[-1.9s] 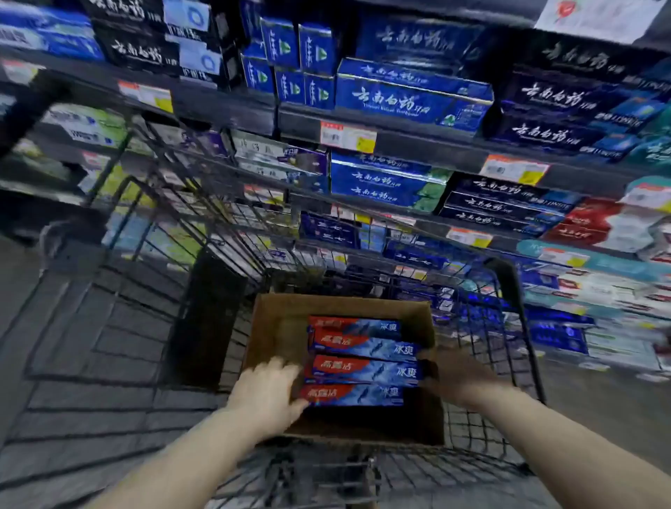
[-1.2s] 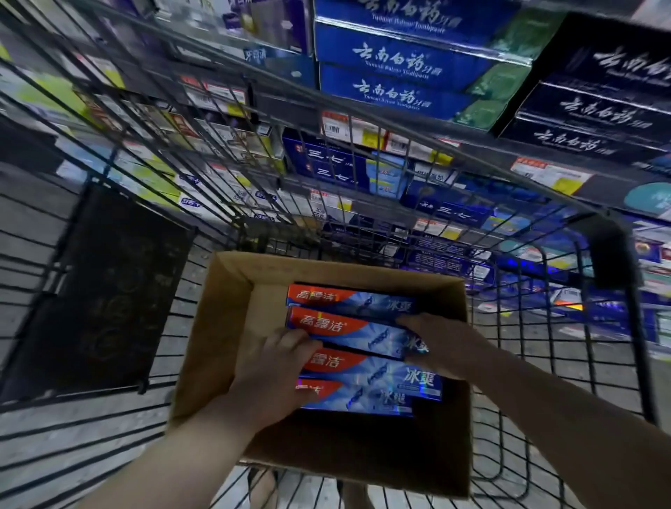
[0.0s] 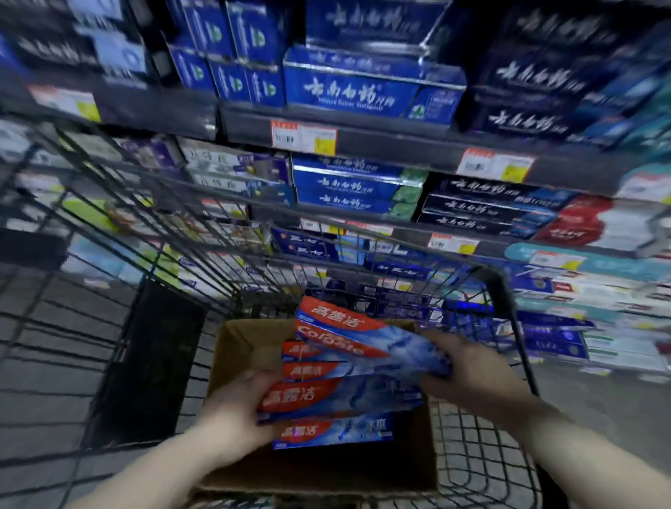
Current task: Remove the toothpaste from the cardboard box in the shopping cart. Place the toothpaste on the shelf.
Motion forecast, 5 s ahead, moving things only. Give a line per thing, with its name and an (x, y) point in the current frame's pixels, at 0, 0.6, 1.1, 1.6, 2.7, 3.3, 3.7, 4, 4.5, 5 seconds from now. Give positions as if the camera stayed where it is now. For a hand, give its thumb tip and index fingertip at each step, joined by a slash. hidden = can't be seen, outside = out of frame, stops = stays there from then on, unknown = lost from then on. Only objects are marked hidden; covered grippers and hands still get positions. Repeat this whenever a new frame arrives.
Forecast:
red and blue Colgate toothpaste box: (341, 397) outside hidden hidden hidden hidden hidden outside outside hidden
left hand: (300, 422)/(294, 368) outside/(540, 508) unknown

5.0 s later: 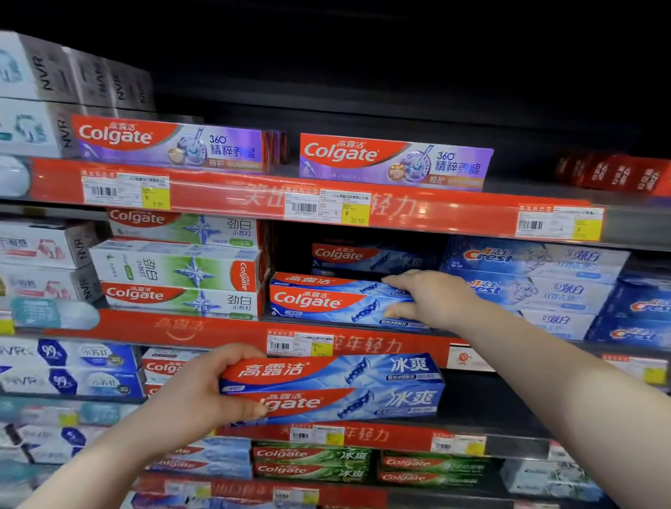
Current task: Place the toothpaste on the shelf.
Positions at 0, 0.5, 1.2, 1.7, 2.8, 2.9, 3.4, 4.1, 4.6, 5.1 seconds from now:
red and blue Colgate toothpaste box: (332, 387) (341, 333) (364, 277) (365, 274) (353, 269) (353, 268) (353, 262) (365, 263) (365, 263) hidden
left hand: (275, 430)/(277, 367) (284, 358)/(278, 307) (313, 283)/(309, 246) (301, 273)/(293, 231) (304, 318)/(299, 275) (305, 315)/(298, 271) (305, 309)/(292, 262) (309, 304)/(298, 264) (160, 491)/(130, 469) outside
right hand: (381, 310)/(380, 271) (440, 277)/(433, 252) (510, 329)/(497, 319) (438, 316)/(442, 288) (412, 327)/(423, 289) (408, 326)/(425, 286) (406, 317)/(417, 281) (407, 317)/(411, 287) (272, 441)/(267, 386) outside

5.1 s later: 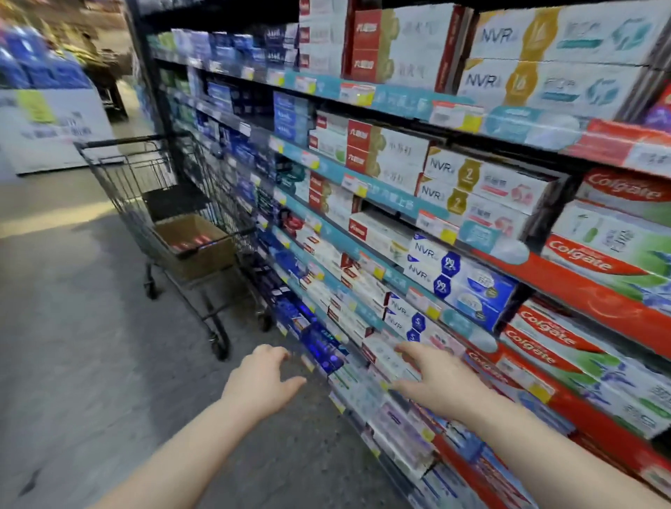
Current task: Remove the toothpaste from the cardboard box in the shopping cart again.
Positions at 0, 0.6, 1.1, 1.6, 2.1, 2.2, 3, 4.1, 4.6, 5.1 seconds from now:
red and blue Colgate toothpaste box: hidden (190, 249) (190, 249) (190, 249) (190, 249) (190, 249) (191, 248) (194, 263) (196, 253) (205, 241)
red and blue Colgate toothpaste box: hidden (181, 253) (181, 253) (181, 253) (181, 253) (181, 253) (182, 252) (182, 283) (183, 288) (194, 266)
left hand: (306, 376)/(289, 353) (161, 310)/(148, 304) (137, 243)/(126, 243) (91, 216)/(84, 217) (118, 197)/(117, 195) (128, 192)/(129, 191) (174, 216)/(183, 217) (163, 248)/(176, 247) (159, 252)/(177, 251) (174, 235)/(186, 233)
right hand: (387, 378)/(389, 336) (205, 293)/(213, 272) (173, 233)/(179, 224) (132, 214)/(142, 208) (152, 205)/(165, 203) (159, 205)/(172, 203) (191, 236)/(199, 238) (190, 254)/(204, 253) (191, 244)/(204, 242) (192, 234)/(205, 232)

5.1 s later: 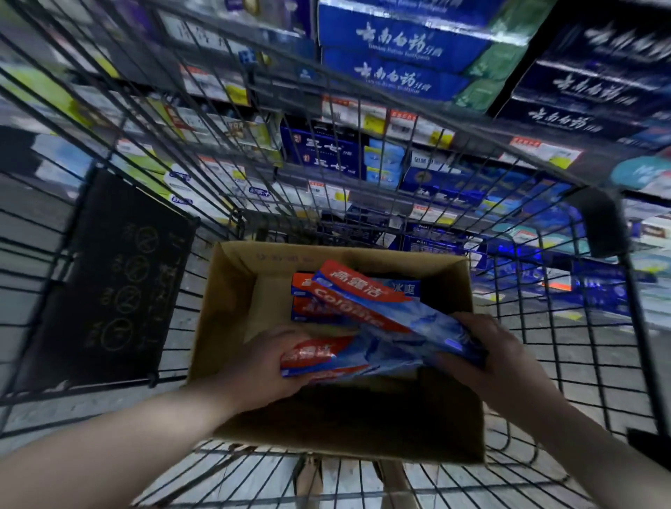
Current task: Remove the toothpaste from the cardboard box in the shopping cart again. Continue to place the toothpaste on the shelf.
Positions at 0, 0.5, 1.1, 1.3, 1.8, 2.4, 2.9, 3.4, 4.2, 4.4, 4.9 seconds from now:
red and blue Colgate toothpaste box: (396, 314) outside hidden hidden hidden hidden hidden hidden hidden hidden hidden
red and blue Colgate toothpaste box: (354, 357) (438, 369) hidden hidden hidden hidden hidden hidden hidden hidden hidden
left hand: (314, 378)/(319, 335) outside/(435, 384) unknown

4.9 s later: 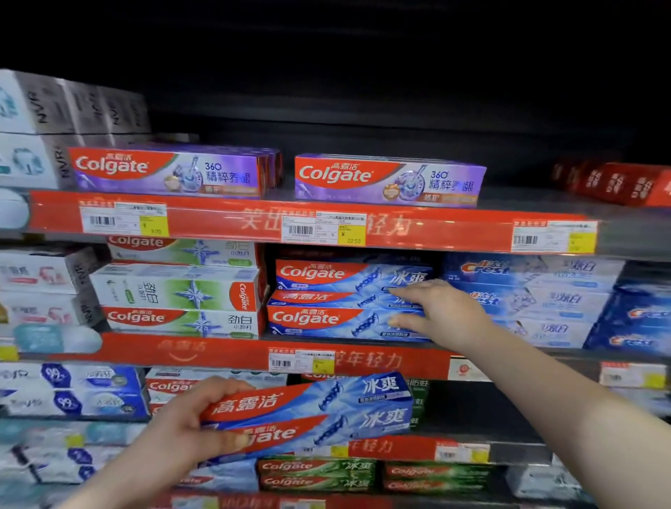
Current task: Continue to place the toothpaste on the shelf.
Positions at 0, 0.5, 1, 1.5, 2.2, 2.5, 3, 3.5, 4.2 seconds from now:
red and blue Colgate toothpaste box: (308, 418) (319, 368) (360, 287) (360, 289) (352, 288) (351, 288) (350, 285) (350, 278) (360, 281)
left hand: (240, 491)/(260, 404) (269, 400)/(272, 349) (321, 302)/(317, 267) (314, 279)/(320, 253) (305, 340)/(297, 298) (312, 339)/(300, 298) (305, 334)/(286, 286) (302, 329)/(283, 277) (260, 372)/(253, 347)
right hand: (388, 316)/(386, 279) (434, 306)/(431, 295) (507, 347)/(496, 341) (455, 335)/(450, 329) (422, 329)/(437, 290) (417, 338)/(423, 303) (410, 348)/(427, 302) (401, 331)/(419, 293) (361, 360)/(355, 339)

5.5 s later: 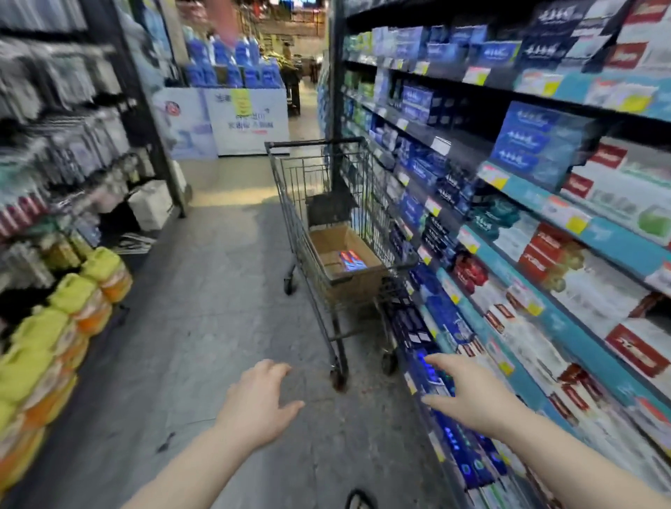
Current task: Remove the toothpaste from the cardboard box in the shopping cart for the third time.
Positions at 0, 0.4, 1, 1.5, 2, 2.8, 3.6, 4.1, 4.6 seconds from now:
red and blue Colgate toothpaste box: (348, 261) (348, 261) (348, 261) (348, 261) (348, 261) (346, 267) (353, 252) (358, 242) (349, 188)
red and blue Colgate toothpaste box: (356, 259) (356, 259) (356, 259) (356, 259) (356, 259) (356, 259) (351, 261) (348, 262) (336, 204)
left hand: (308, 397)/(294, 365) (307, 278)/(296, 264) (277, 226)/(273, 220) (301, 205)/(303, 200) (327, 210)/(328, 210) (338, 244)/(347, 242) unknown
right hand: (417, 393)/(419, 352) (380, 272)/(382, 253) (336, 227)/(343, 220) (334, 218)/(344, 214) (352, 235)/(362, 235) (347, 272)/(361, 274) unknown

